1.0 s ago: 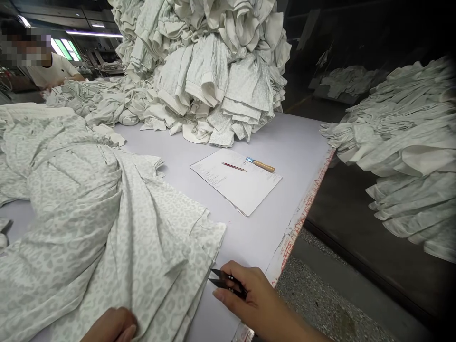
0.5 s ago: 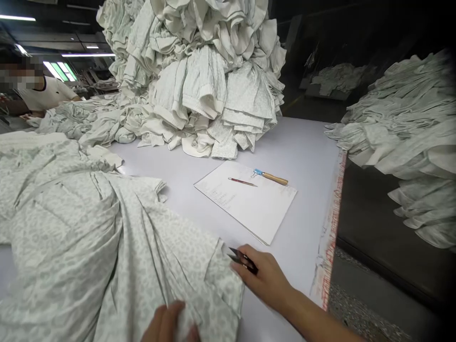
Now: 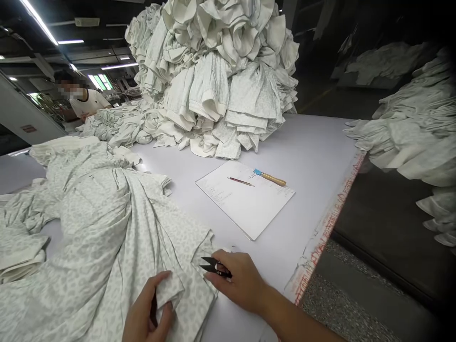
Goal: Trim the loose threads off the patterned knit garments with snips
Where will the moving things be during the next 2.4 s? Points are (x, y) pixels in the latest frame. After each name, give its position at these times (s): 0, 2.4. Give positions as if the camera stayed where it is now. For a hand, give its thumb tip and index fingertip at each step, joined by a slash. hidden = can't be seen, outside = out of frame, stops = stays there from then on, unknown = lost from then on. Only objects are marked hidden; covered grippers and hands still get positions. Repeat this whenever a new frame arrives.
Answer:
black thread snips: (217, 268) (184, 279)
pale leopard-print knit garment: (135, 252) (118, 261)
right hand: (208, 277)/(218, 277) (172, 287)/(177, 288)

